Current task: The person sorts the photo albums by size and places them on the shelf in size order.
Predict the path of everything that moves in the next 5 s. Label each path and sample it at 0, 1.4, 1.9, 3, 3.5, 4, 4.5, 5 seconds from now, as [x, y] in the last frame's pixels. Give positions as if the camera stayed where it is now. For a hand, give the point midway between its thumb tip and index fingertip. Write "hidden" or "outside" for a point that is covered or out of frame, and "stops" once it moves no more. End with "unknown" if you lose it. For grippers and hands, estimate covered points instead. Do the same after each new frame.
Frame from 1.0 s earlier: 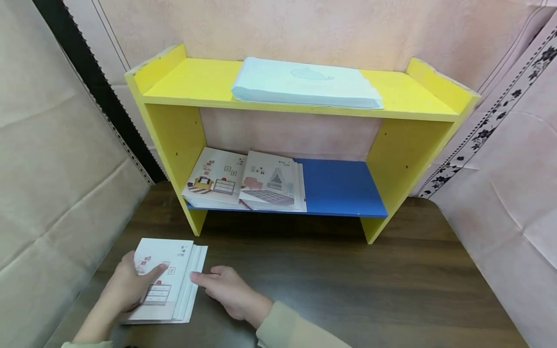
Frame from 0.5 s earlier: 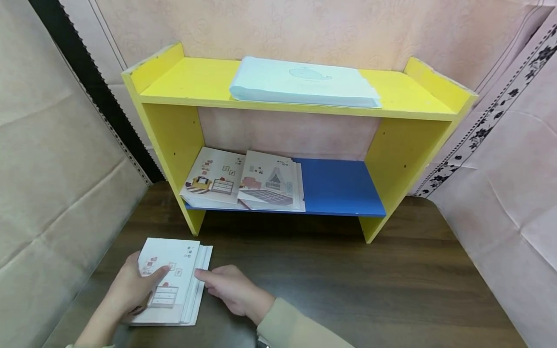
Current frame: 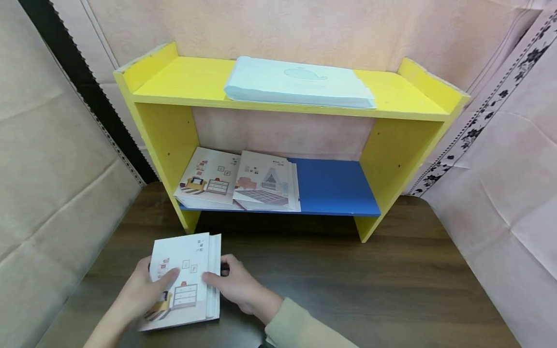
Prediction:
stack of small white photo albums: [183, 281] [255, 241] [267, 233] [313, 217] [320, 210] [322, 207] [323, 195] [322, 186]
left hand: [169, 264] [241, 259] [253, 252] [300, 231] [305, 223] [302, 225] [302, 216] [300, 210]
right hand: [206, 267] [276, 228] [290, 223] [330, 232] [332, 237] [340, 229] [339, 216] [334, 213]

